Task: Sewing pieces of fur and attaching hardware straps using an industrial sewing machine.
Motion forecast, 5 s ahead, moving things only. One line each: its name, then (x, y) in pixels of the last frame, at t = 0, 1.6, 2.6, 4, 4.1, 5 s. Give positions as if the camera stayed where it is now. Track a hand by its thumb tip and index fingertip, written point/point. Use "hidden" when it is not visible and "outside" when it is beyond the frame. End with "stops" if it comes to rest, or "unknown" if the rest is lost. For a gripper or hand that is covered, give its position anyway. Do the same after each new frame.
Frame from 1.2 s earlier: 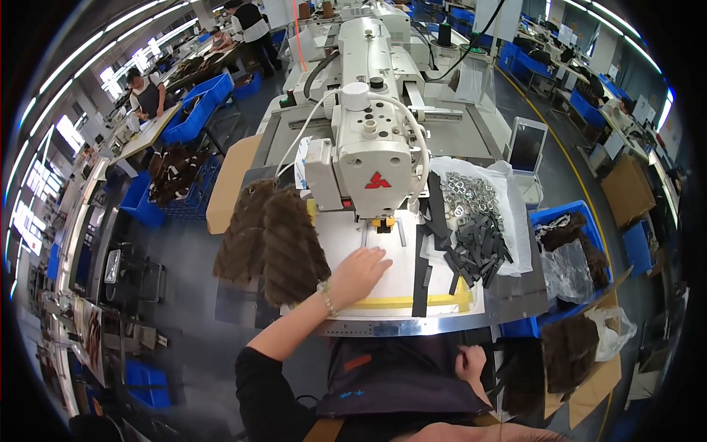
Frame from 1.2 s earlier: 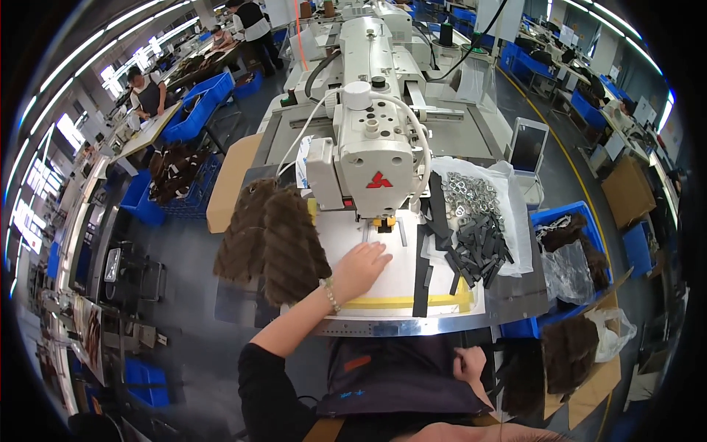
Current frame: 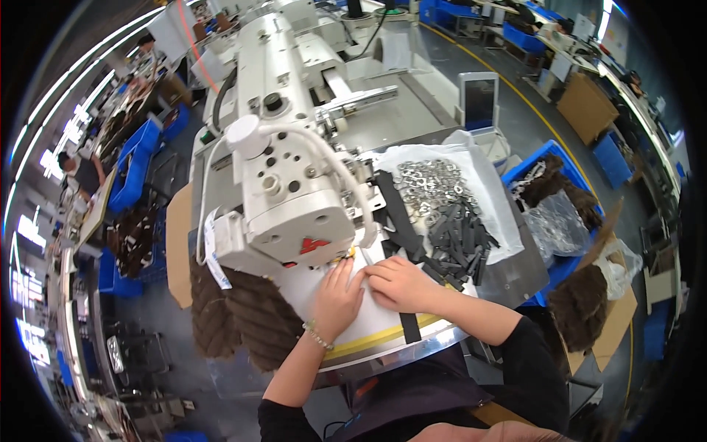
right hand: (377, 293)/(375, 284) (377, 291)/(377, 284) (377, 291)/(377, 284) (572, 195)/(574, 190) (567, 209)/(568, 200) (568, 200)/(569, 197)

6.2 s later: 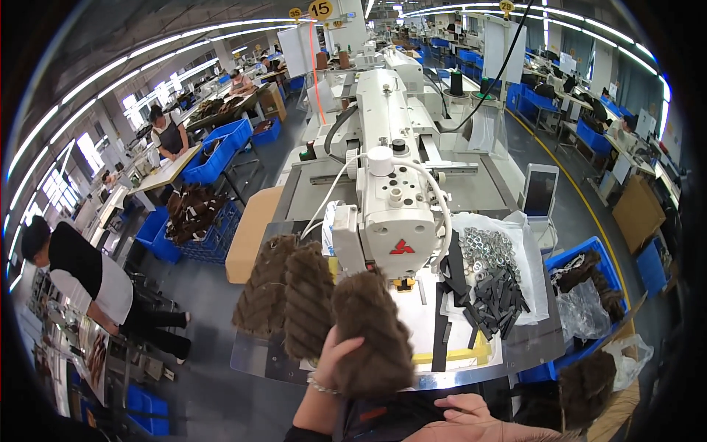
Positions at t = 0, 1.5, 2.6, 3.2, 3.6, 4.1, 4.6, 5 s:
brown fur strip: (371, 331) (418, 357) (408, 360) (412, 353) (411, 347) (408, 343) (407, 351) (410, 354)
brown fur strip with black backing: hidden hidden (332, 343) (287, 310) stops
left hand: (363, 342)/(368, 314) (404, 364)/(404, 342) (313, 336)/(322, 344) (385, 345)/(409, 330) (393, 334)/(409, 316) (396, 325)/(400, 321) (393, 331)/(397, 325) (386, 343)/(394, 337)
right hand: (438, 419)/(441, 406) (426, 367)/(440, 340) (421, 358)/(427, 332) (422, 341)/(421, 320) (439, 340)/(424, 307) (426, 327)/(416, 317) (426, 338)/(417, 322) (427, 339)/(419, 322)

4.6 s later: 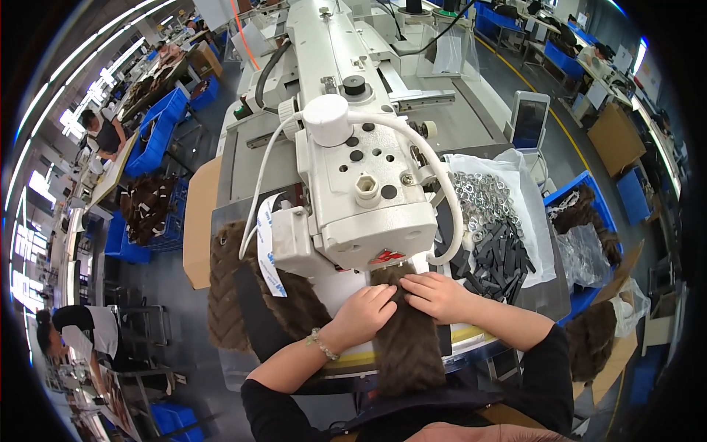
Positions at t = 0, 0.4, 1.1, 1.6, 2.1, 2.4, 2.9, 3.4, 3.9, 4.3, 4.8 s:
left hand: (385, 314)/(388, 306) (379, 327)/(387, 319) (386, 308)/(392, 294) (391, 305)/(400, 285) (389, 310)/(398, 297) (386, 318)/(397, 305) (387, 311)/(404, 289) (387, 317)/(398, 303) (386, 319)/(398, 307) (385, 309)/(396, 298) (386, 299)/(400, 279)

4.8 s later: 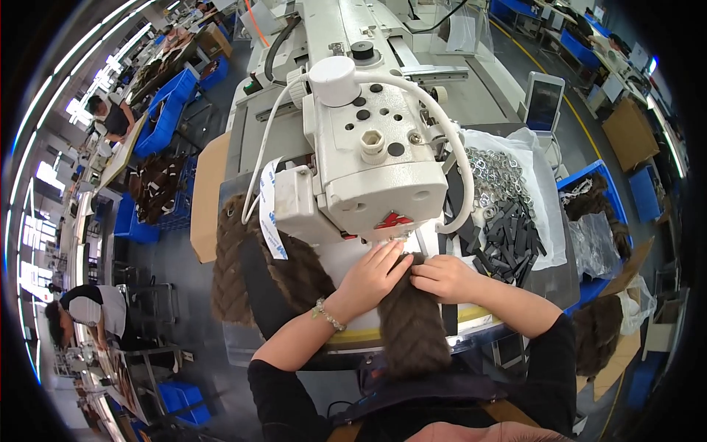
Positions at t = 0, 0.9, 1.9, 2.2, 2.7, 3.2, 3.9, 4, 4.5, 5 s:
left hand: (393, 274)/(408, 254) (379, 256)/(375, 216) (381, 255)/(377, 223) (372, 246)/(364, 229) (371, 231)/(371, 217) (373, 238)/(375, 225) (402, 279)/(402, 267) stops

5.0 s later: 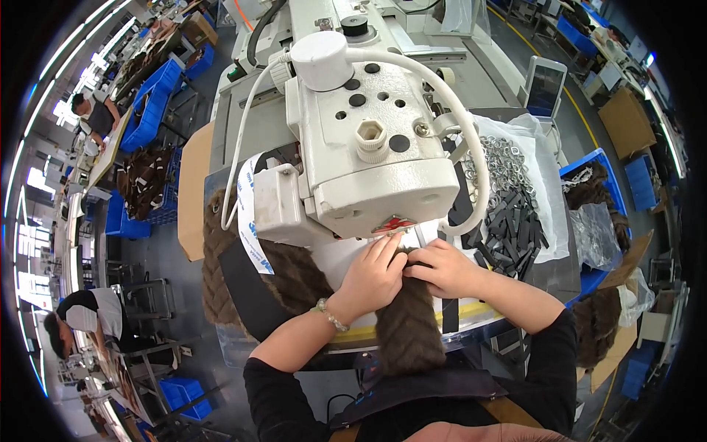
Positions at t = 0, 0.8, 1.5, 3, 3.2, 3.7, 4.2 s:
brown fur strip: (408, 315) (407, 315) (412, 310) (420, 301) (416, 300) (412, 302) (409, 303)
left hand: (398, 271)/(399, 260) (397, 269)/(399, 254) (394, 273)/(409, 261) (383, 274)/(403, 259) (380, 270)/(399, 256) (381, 270)/(393, 257) (383, 266)/(382, 261)
right hand: (425, 282)/(410, 275) (424, 281)/(411, 273) (432, 275)/(420, 271) (430, 257)/(422, 247) (429, 255)/(418, 245) (422, 264)/(413, 254) (422, 264)/(417, 255)

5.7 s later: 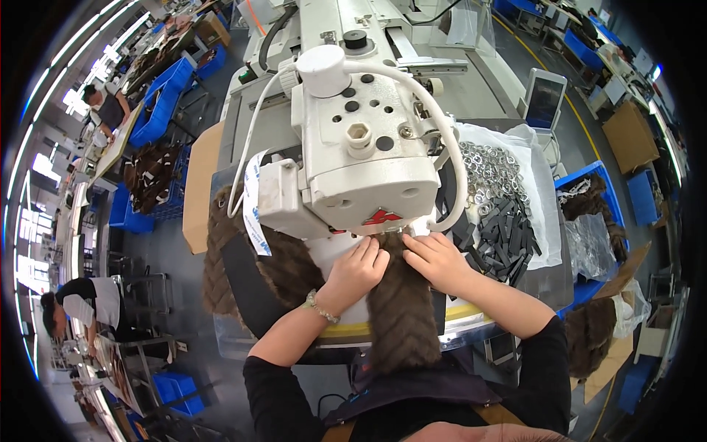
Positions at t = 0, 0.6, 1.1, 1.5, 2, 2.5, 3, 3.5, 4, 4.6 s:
left hand: (374, 259)/(374, 256) (374, 255)/(376, 251) (375, 254)/(376, 249) (373, 255)/(376, 247) (379, 255)/(379, 249) (379, 253)/(380, 248) (374, 255)/(376, 252) (368, 255)/(369, 254) (361, 258)/(373, 247) (374, 270)/(385, 265)
right hand: (417, 265)/(410, 253) (417, 260)/(412, 250) (418, 255)/(410, 243) (417, 261)/(409, 245) (423, 256)/(416, 240) (420, 257)/(419, 239) (421, 248)/(413, 235) (423, 254)/(414, 240) (450, 258)/(441, 235) (486, 195)/(487, 184)

